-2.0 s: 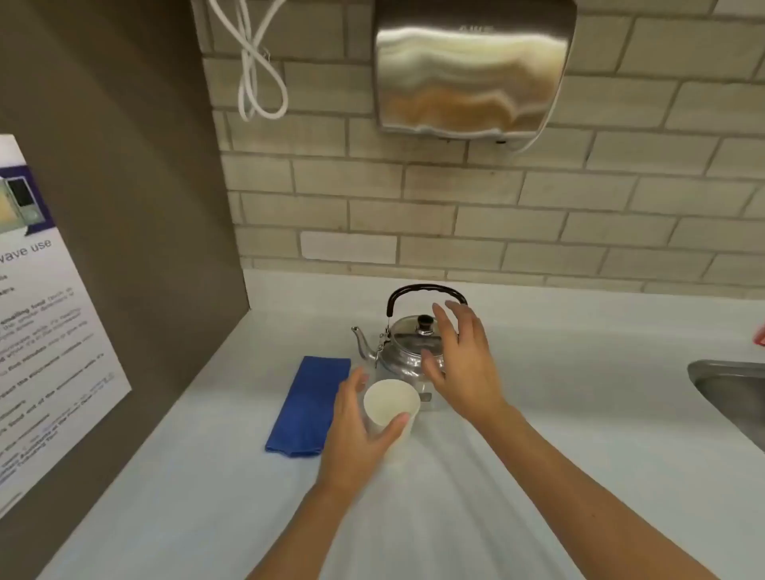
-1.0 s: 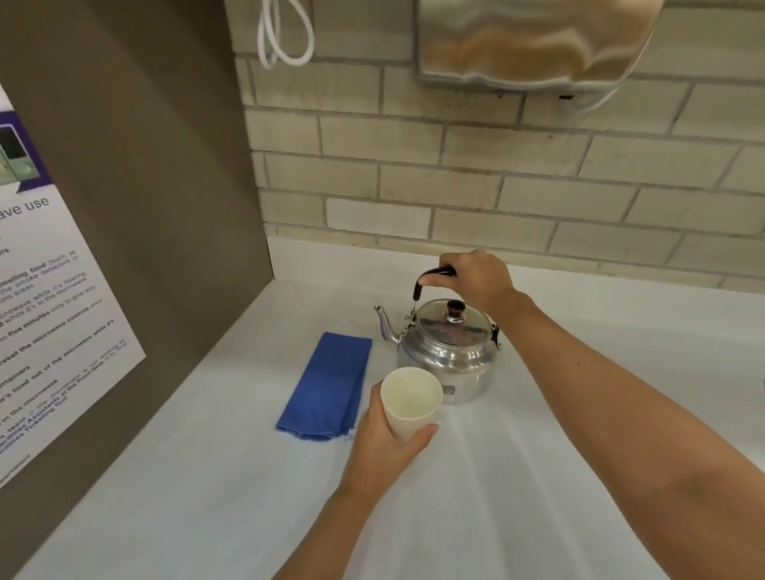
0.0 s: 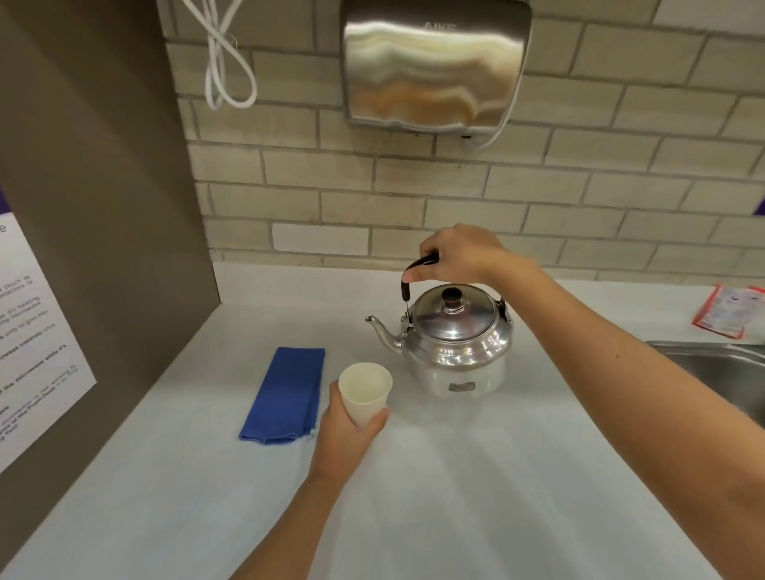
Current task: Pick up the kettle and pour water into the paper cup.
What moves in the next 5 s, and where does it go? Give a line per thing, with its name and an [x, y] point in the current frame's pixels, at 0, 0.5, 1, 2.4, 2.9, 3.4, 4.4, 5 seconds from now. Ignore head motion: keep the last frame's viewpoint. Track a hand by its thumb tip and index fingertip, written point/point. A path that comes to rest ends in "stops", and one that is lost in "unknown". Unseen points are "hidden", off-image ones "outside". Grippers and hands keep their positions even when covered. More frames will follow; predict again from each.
silver kettle with black handle: [457, 338] [464, 352] [461, 349] [463, 348] [463, 346] [465, 348] [460, 350] [453, 354]
right hand: [399, 273]/[437, 272] [391, 300]/[428, 288] [385, 309]/[420, 293] [383, 312]/[412, 293] [381, 312]/[411, 294] [385, 313]/[415, 293] [381, 314]/[411, 296] [377, 317]/[409, 297]

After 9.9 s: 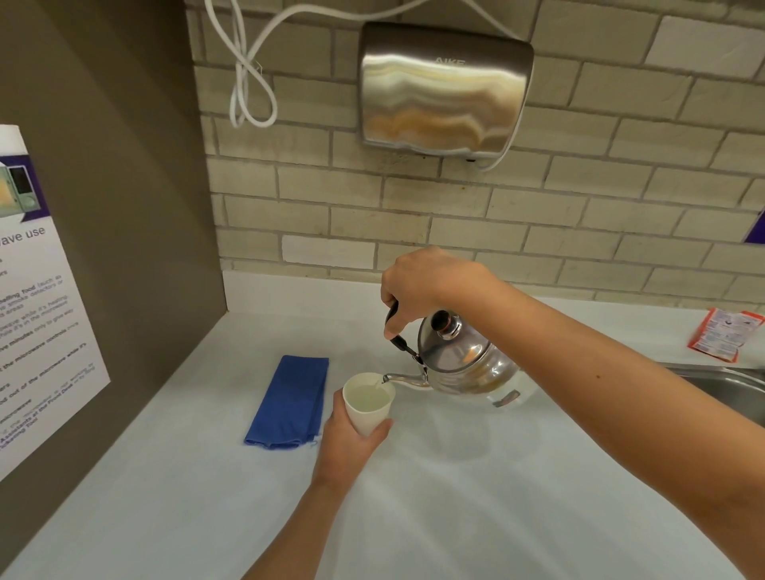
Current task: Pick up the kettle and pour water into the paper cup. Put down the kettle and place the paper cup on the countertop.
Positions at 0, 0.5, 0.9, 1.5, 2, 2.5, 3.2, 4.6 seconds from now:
silver kettle with black handle: [470, 353] [469, 353] [469, 353] [467, 352] [467, 352] [470, 359] [409, 338] [394, 352]
left hand: [394, 419]/[357, 384] [394, 420]/[358, 385] [395, 421]/[358, 385] [394, 421]/[359, 386] [394, 422]/[359, 386] [394, 422]/[359, 387] [395, 421]/[359, 388] [389, 436]/[356, 397]
right hand: [380, 329]/[403, 306] [379, 329]/[404, 307] [377, 330]/[399, 307] [377, 330]/[400, 307] [375, 330]/[399, 307] [389, 327]/[422, 306] [383, 275]/[407, 285] [422, 308]/[431, 282]

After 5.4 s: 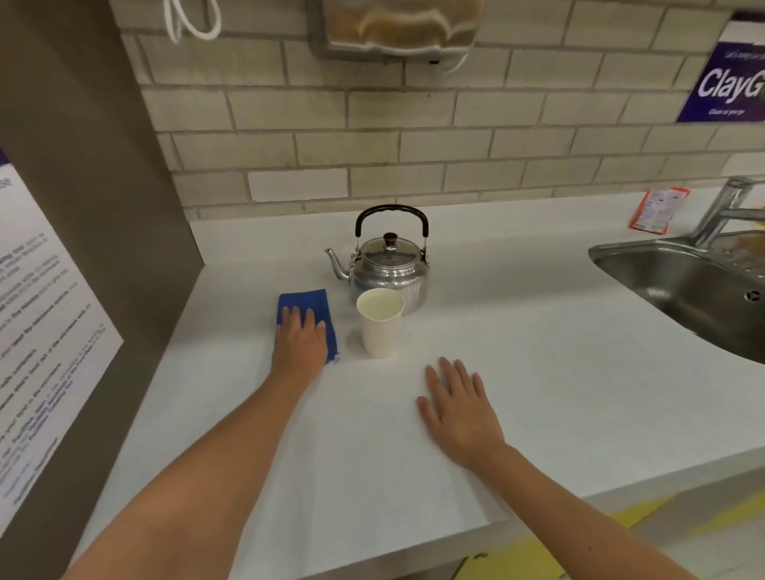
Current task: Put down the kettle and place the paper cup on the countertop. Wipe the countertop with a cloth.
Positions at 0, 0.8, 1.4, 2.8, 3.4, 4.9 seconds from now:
folded blue cloth: [306, 326] [301, 341] [314, 416] [335, 453] [311, 443] [455, 362]
left hand: [316, 327]/[306, 314] [328, 328]/[316, 304] [344, 401]/[346, 365] [360, 432]/[353, 394] [333, 418]/[316, 385] [322, 393]/[305, 371]
right hand: [422, 394]/[430, 360] [421, 396]/[429, 361] [421, 396]/[429, 362] [422, 399]/[429, 364] [423, 400]/[430, 365] [425, 348]/[429, 323]

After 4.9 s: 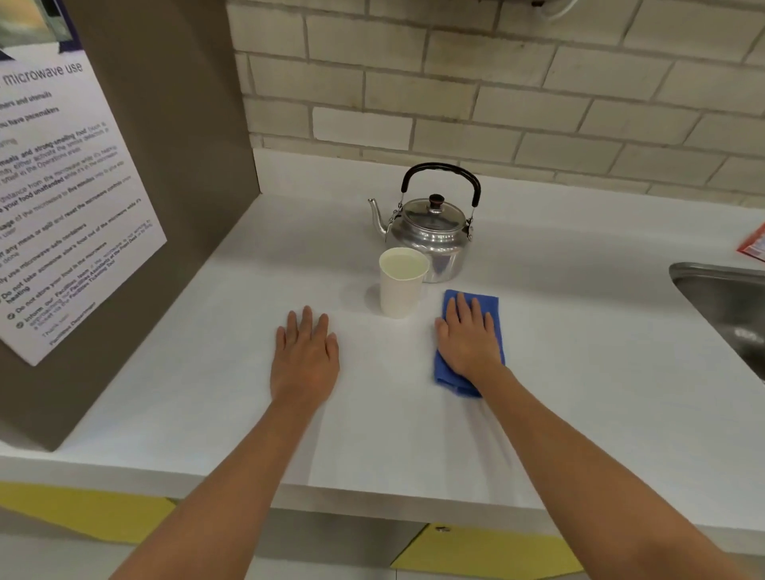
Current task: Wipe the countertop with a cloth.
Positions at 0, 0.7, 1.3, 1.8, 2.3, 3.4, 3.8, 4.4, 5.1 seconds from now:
folded blue cloth: [469, 342] [472, 359] [502, 338] [506, 327] [476, 354] [487, 369] [438, 400] [416, 403] [352, 393]
left hand: [328, 333]/[320, 310] [326, 332]/[322, 310] [333, 334]/[324, 309] [334, 334]/[324, 309] [333, 335]/[325, 309] [330, 337]/[322, 310] [329, 338]/[324, 311] [322, 358]/[322, 324] [361, 347]/[351, 321]
right hand: [442, 320]/[454, 297] [439, 339]/[442, 310] [476, 316]/[480, 293] [477, 312]/[475, 289] [444, 343]/[437, 311] [462, 355]/[451, 323] [411, 389]/[397, 351] [392, 389]/[380, 349] [416, 361]/[426, 333]

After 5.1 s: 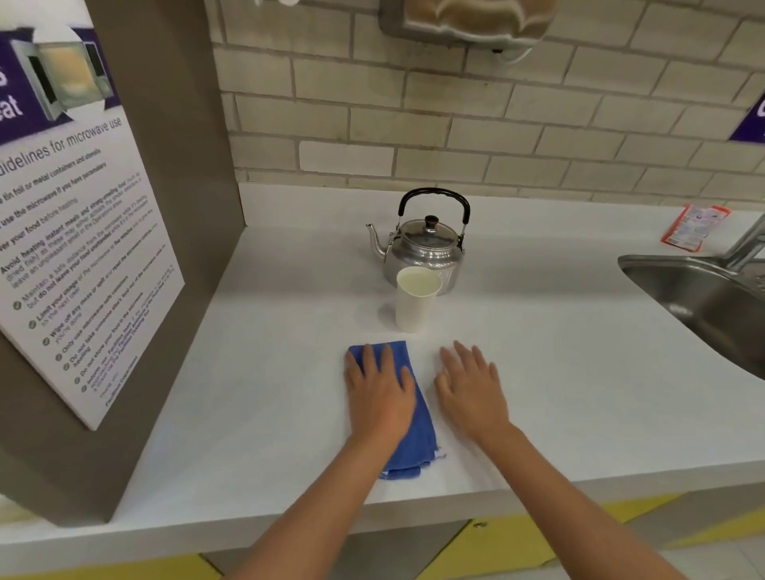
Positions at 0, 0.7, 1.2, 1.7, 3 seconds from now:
folded blue cloth: [393, 409] [355, 390] [348, 360] [339, 316] [342, 307]
left hand: [397, 364]/[379, 341] [379, 360]/[370, 329] [365, 333]/[360, 307] [354, 294]/[350, 274] [360, 294]/[353, 278]

